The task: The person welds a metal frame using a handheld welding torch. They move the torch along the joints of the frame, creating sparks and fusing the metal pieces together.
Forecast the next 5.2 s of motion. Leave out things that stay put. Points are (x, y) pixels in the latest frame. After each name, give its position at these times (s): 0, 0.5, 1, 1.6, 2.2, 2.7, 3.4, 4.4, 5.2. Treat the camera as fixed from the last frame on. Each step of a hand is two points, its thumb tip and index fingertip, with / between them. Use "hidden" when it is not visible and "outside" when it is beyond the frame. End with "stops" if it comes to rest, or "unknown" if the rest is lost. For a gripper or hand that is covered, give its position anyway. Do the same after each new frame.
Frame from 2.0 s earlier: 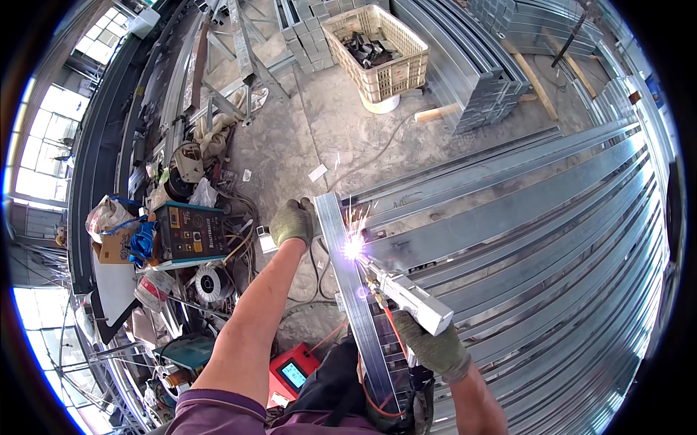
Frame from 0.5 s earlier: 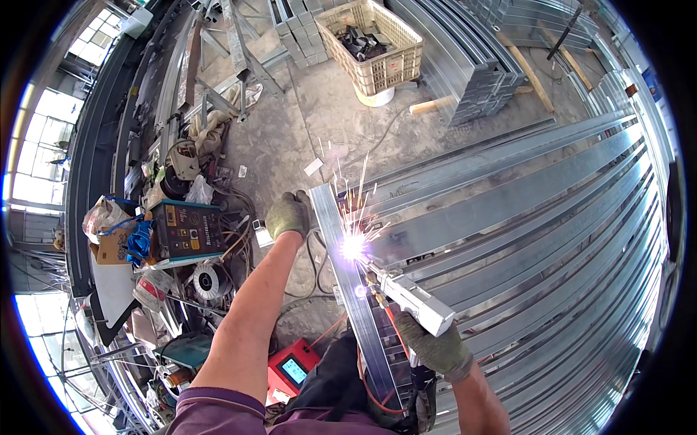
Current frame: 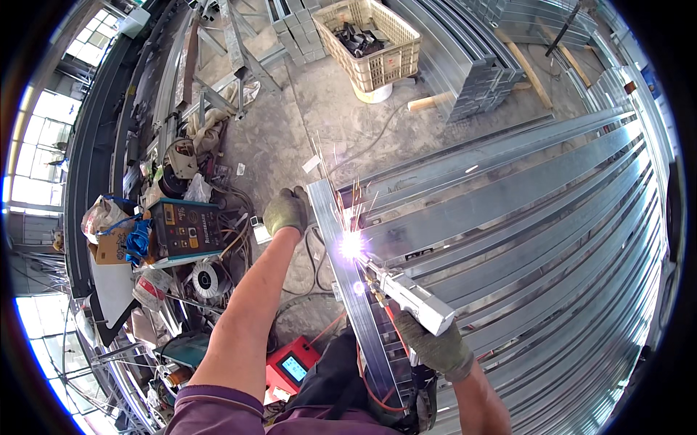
silver handheld welding torch: (416, 301) (417, 306) (418, 309) (419, 313) (419, 316) (420, 319) (421, 324) (425, 338) (420, 335)
right hand: (396, 319)/(395, 304) (396, 325)/(397, 311) (396, 329)/(398, 311) (398, 332)/(399, 316) (399, 337)/(400, 319) (398, 339)/(399, 321) (401, 343)/(401, 324) (406, 360)/(408, 344) (401, 357)/(404, 337)

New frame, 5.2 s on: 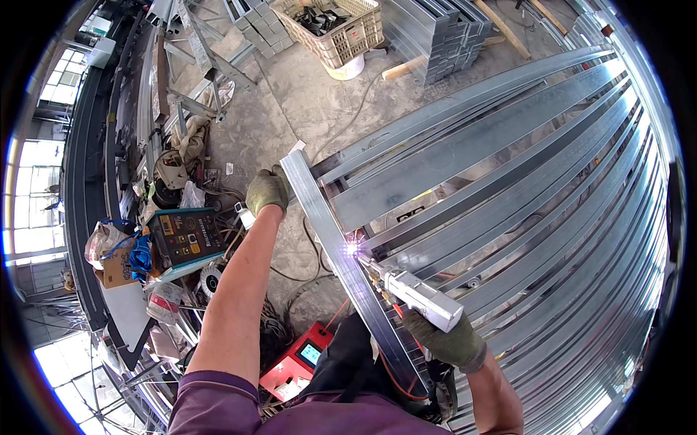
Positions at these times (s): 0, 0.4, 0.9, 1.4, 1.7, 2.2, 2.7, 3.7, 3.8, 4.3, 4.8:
silver handheld welding torch: (421, 299) (422, 300) (423, 304) (423, 309) (425, 317) (429, 322) (425, 323) (424, 325) (425, 326) (424, 330) (424, 332)
right hand: (405, 325)/(405, 303) (405, 326)/(405, 305) (405, 327)/(406, 306) (406, 331)/(406, 308) (409, 341)/(411, 320) (414, 346)/(415, 327) (410, 346)/(413, 325) (409, 349)/(411, 329) (408, 350)/(411, 330) (408, 354)/(411, 334) (408, 355)/(410, 337)

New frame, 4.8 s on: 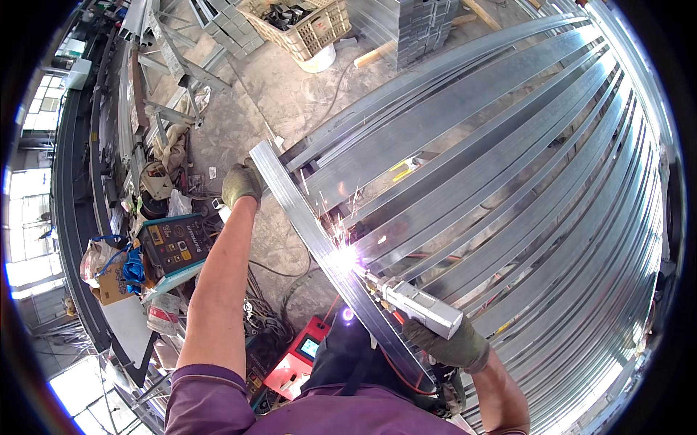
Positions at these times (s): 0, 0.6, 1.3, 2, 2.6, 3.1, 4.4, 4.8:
silver handheld welding torch: (419, 307) (420, 311) (421, 313) (423, 317) (424, 319) (426, 322) (427, 330) (463, 362)
right hand: (406, 332)/(406, 313) (407, 335)/(406, 315) (409, 339)/(407, 317) (410, 343)/(409, 322) (411, 346)/(409, 324) (412, 348)/(411, 326) (413, 355)/(415, 335) (446, 380)/(449, 364)

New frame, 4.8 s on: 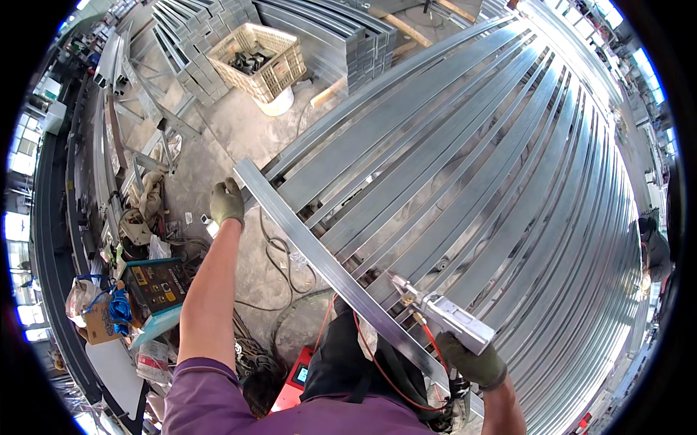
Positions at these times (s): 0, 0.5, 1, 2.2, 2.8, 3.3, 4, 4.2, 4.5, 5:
silver handheld welding torch: (452, 321) (438, 288) (424, 288) (423, 289) (425, 291) (429, 296) (433, 305) stops
left hand: (231, 178)/(226, 187) (284, 206)/(286, 216) (276, 212)/(282, 224) (279, 207)/(283, 225) (279, 206)/(282, 224) (277, 207)/(280, 223) stops
right hand: (442, 342)/(440, 327) (432, 308)/(425, 297) (417, 307)/(408, 295) (416, 312)/(408, 295) (417, 314)/(409, 296) (423, 319)/(416, 302) (427, 326)/(420, 311) stops

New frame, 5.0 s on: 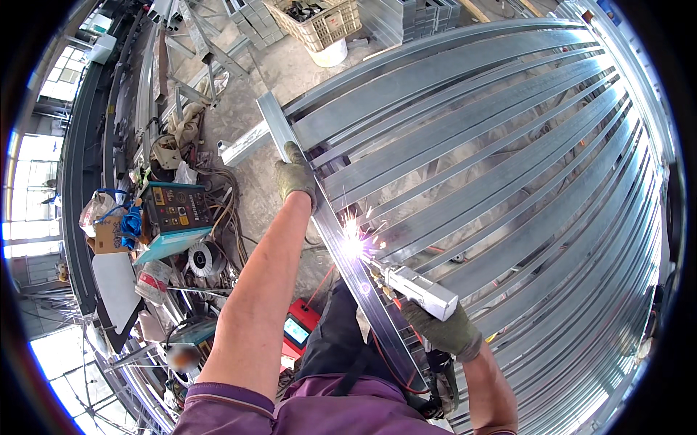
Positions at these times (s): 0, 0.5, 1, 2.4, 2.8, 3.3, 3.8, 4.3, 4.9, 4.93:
silver handheld welding torch: (418, 291) (418, 293) (419, 296) (422, 302) (422, 304) (423, 307) (425, 309) (425, 312) (428, 318) (427, 318)
right hand: (402, 313)/(402, 293) (403, 315)/(403, 296) (404, 317)/(403, 298) (407, 323)/(406, 305) (407, 325)/(406, 306) (407, 326)/(408, 307) (408, 328)/(408, 309) (408, 332)/(409, 313) (410, 337)/(411, 318) (409, 338)/(411, 319)

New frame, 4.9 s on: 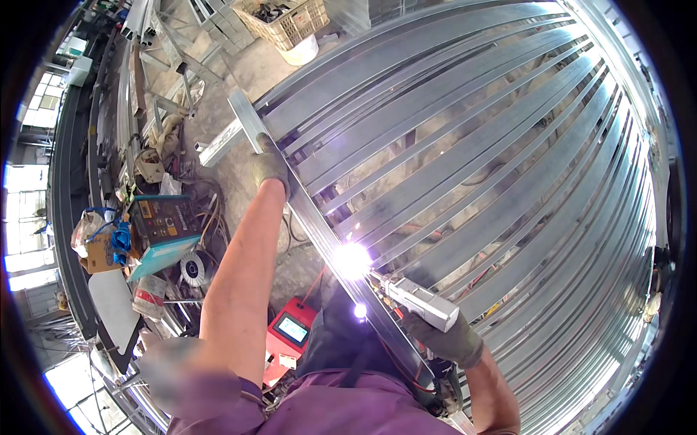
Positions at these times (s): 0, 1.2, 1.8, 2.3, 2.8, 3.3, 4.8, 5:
silver handheld welding torch: (420, 302) (439, 305) (432, 298) (430, 300) (431, 302) (433, 304) (441, 318) (441, 319)
left hand: (261, 136)/(267, 155) (295, 186)/(292, 195) (292, 186)/(291, 198) (293, 185)/(292, 197) (293, 184)/(293, 198) (293, 182)/(291, 196) stops
right hand: (404, 325)/(404, 306) (425, 325)/(423, 305) (422, 318)/(416, 307) (419, 321)/(414, 303) (418, 323)/(414, 305) (420, 327)/(415, 307) (431, 338)/(424, 322) (429, 340)/(424, 321)

